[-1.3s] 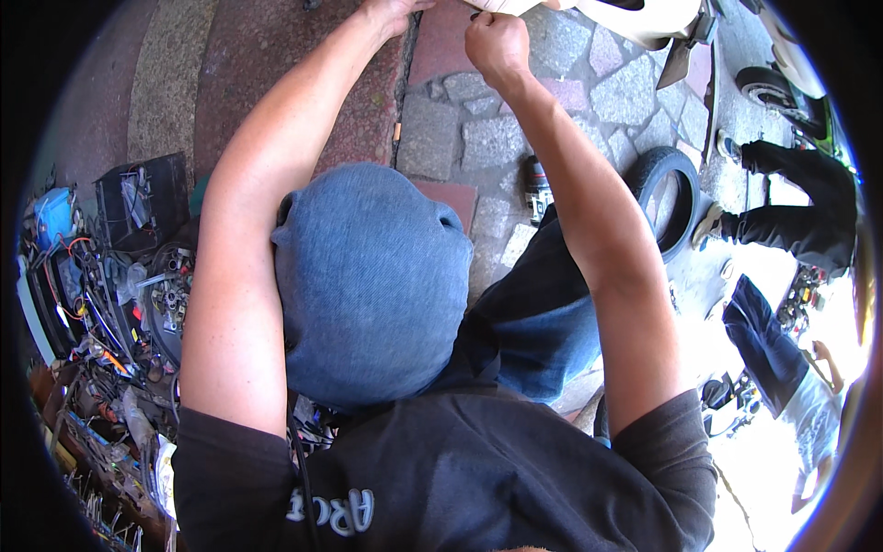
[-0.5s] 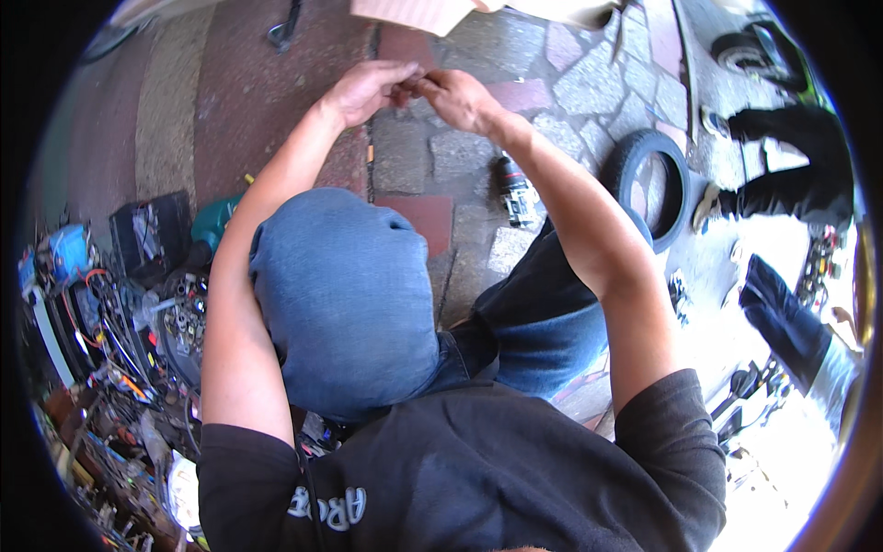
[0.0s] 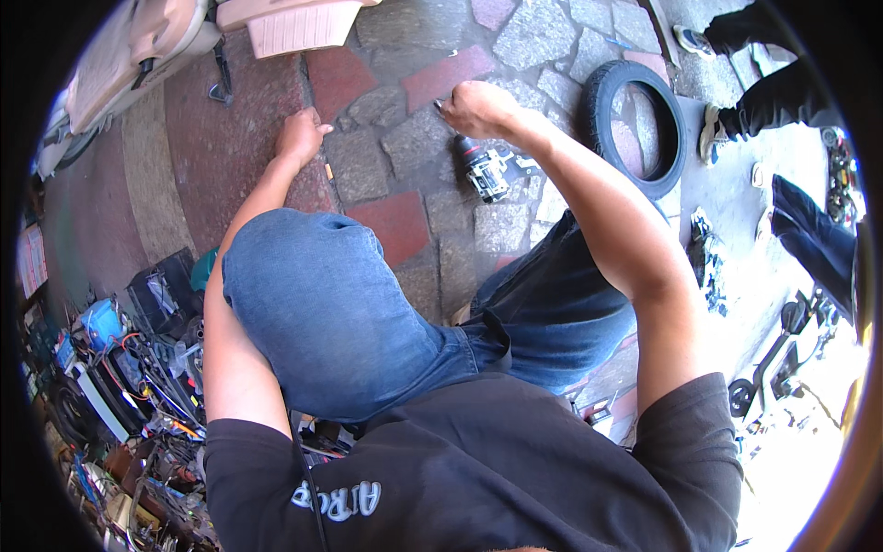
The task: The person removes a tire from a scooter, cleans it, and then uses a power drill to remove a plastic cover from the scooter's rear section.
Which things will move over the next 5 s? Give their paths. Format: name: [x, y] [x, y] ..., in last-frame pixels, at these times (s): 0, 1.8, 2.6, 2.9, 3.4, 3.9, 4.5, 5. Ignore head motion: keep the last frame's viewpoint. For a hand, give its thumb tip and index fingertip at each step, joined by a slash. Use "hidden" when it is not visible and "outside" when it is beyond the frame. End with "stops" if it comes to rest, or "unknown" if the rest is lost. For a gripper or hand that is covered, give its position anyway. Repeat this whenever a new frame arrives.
small screwdriver: [440, 105] [293, 69] [289, 63] [288, 61] [289, 102] [413, 131] [389, 182] [402, 164]
small round pink cap: hidden hidden hidden hidden [282, 91] [310, 127] [387, 148] [387, 148]
left hand: [326, 126]/[314, 125] [260, 56]/[260, 42] [285, 30]/[284, 38] [276, 35]/[271, 47] [289, 87]/[295, 91] [318, 120]/[322, 127] [300, 128]/[293, 127] [299, 36]/[327, 39]
right hand: [448, 107]/[465, 115] [304, 59]/[327, 64] [295, 57]/[311, 65] [304, 52]/[313, 54] [306, 89]/[313, 93] [420, 133]/[423, 138] [403, 178]/[406, 167] [524, 182]/[509, 151]

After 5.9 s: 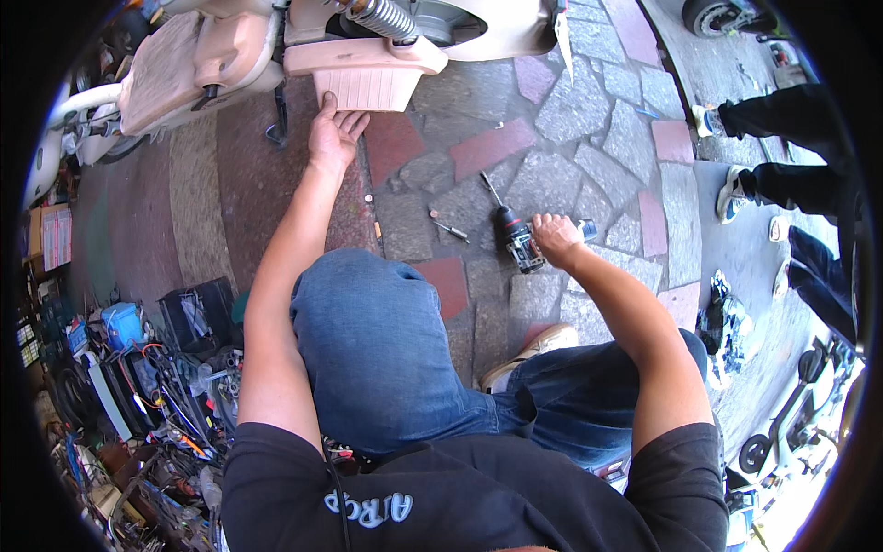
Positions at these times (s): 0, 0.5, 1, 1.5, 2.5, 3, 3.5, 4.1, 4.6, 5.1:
black and silver cordless drill: [520, 244] [523, 243] [505, 242] [457, 217] [429, 220] [414, 250] [397, 189] [388, 169] [391, 164] [381, 171]
left hand: [333, 91]/[349, 94] [332, 97]/[354, 100] [340, 91]/[356, 96] [349, 122]/[352, 138] [350, 124]/[368, 119] [335, 93]/[374, 68] [321, 103]/[354, 72] stops
right hand: [541, 238]/[542, 225] [543, 240]/[544, 223] [555, 243]/[538, 216] [503, 233]/[497, 206] [477, 218]/[472, 189] [482, 248]/[460, 203] [458, 213]/[441, 167] [444, 208]/[445, 158] [443, 207]/[450, 158] [427, 212]/[437, 162]

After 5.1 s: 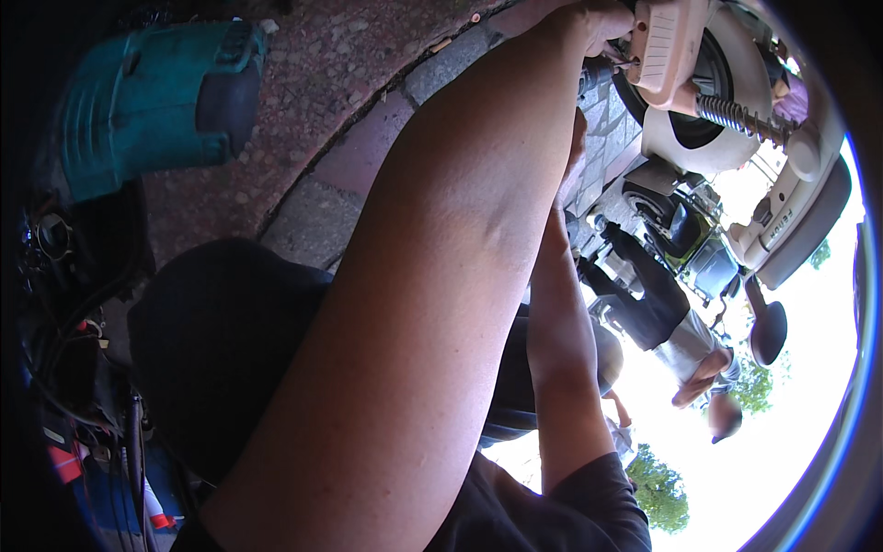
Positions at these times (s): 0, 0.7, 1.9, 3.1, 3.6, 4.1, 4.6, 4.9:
black and silver cordless drill: [592, 77] [589, 86] [553, 90] [530, 81] [518, 87] [533, 124] [561, 109] [581, 98]
left hand: outside/[640, 12] outside/[649, 20] [636, 12]/[644, 32] [589, 73]/[586, 61] [581, 81]/[581, 70] [648, 38]/[640, 33] [647, 33]/[640, 28] [647, 30]/[640, 26]
right hand: [514, 112]/[566, 104] [517, 122]/[556, 115] [508, 109]/[539, 106] [504, 120]/[515, 107] [488, 118]/[527, 107] [523, 146]/[546, 133] [535, 140]/[558, 121] [541, 137]/[561, 126]

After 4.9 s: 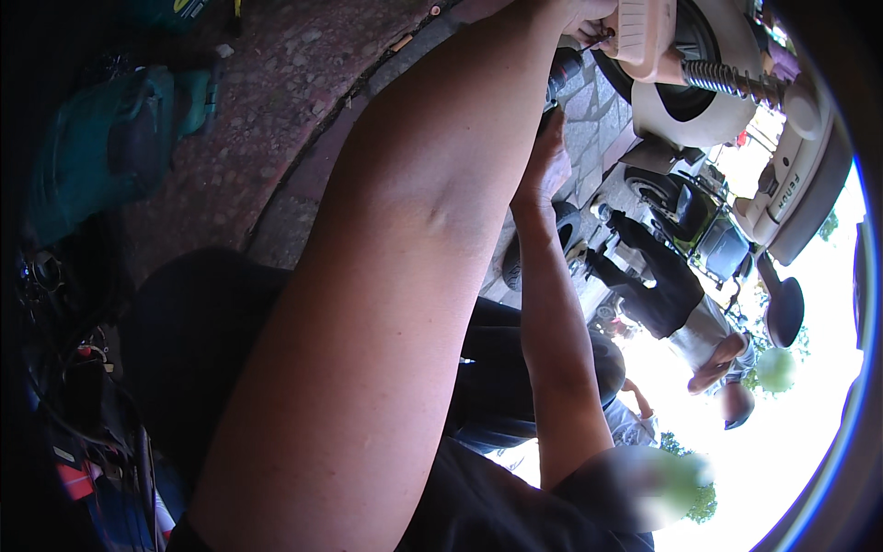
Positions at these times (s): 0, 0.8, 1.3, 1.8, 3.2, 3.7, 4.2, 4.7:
black and silver cordless drill: [559, 80] hidden hidden hidden hidden [516, 70] stops
left hand: outside outside outside outside outside/[604, 2] outside/[580, 3] outside outside
right hand: [521, 125]/[542, 111] [493, 85]/[524, 98] [494, 92]/[525, 104] [497, 95]/[524, 109] [484, 80]/[504, 97] [466, 117]/[491, 118] [433, 135]/[461, 131] [482, 90]/[509, 86]

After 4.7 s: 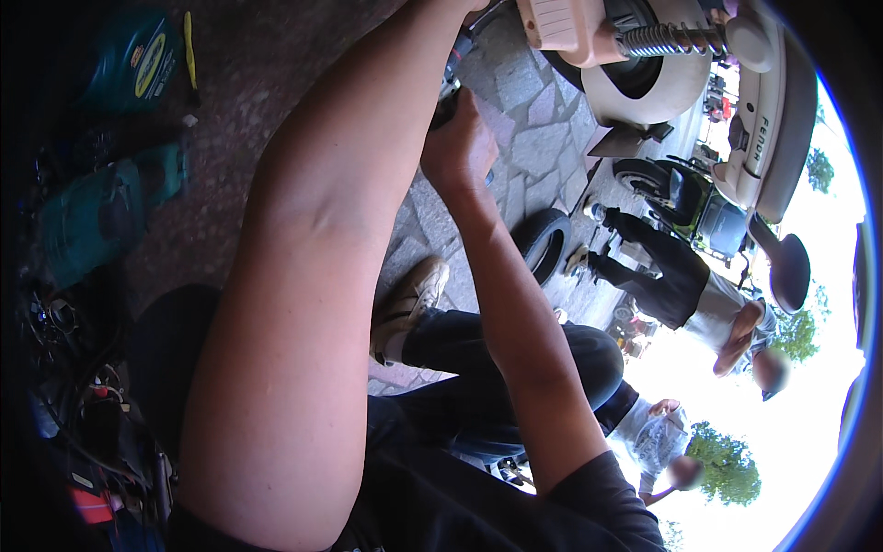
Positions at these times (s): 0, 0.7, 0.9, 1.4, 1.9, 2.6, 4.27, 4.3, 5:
pink ribbed plastic cover: [563, 26] [563, 26] [563, 26] [563, 26] [563, 26] [563, 26] outside outside [338, 5]
black and silver cordless drill: [450, 86] [475, 53] [483, 44] [503, 21] [502, 21] [496, 9] [284, 168] [281, 173] [455, 186]
right hand: [424, 114]/[450, 104] [422, 92]/[455, 94] [423, 89]/[456, 94] [421, 76]/[461, 81] [419, 78]/[461, 80] [401, 57]/[425, 62] [307, 193]/[328, 160] [308, 206]/[331, 169] [498, 233]/[509, 216]

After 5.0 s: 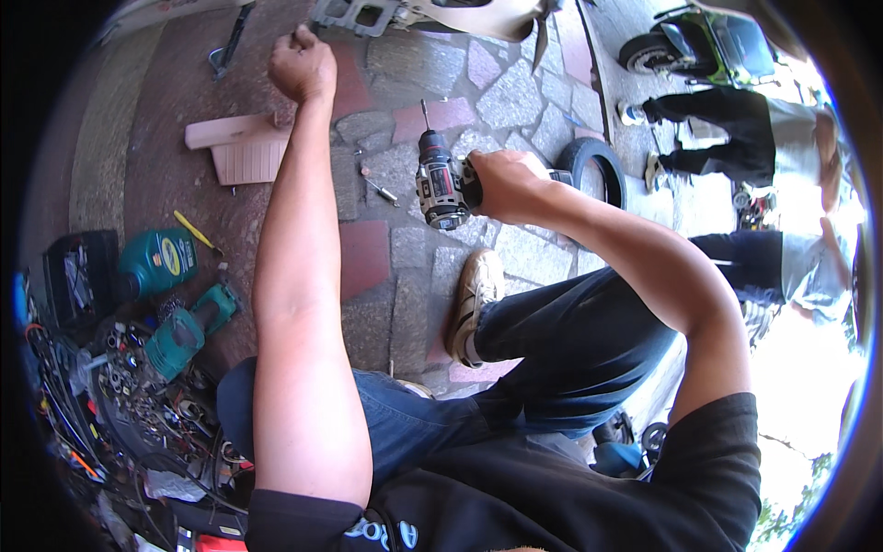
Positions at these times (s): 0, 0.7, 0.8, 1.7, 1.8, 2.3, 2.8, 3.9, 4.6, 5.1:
black and silver cordless drill: [441, 186] [415, 179] [405, 161] [439, 162] [430, 149] stops
teal impact wrench: [182, 338] [182, 338] [182, 338] [182, 338] [182, 338] [185, 341] [196, 341] [351, 180] [342, 158] [336, 155]
left hand: [303, 32]/[303, 43] [348, 38]/[348, 45] [366, 63]/[360, 73] [377, 304]/[349, 326] [219, 303]/[217, 343] [146, 329]/[162, 331] [154, 223]/[161, 230] [373, 104]/[356, 123] [364, 92]/[349, 104] [361, 88]/[342, 100]
right hand: [482, 202]/[485, 181] [466, 172]/[460, 165] [449, 155]/[445, 148] [401, 174]/[384, 153] [382, 199]/[367, 177] [315, 263]/[308, 255] [271, 334]/[221, 268] [391, 193]/[399, 156] [379, 169]/[389, 138] [364, 168]/[378, 141]

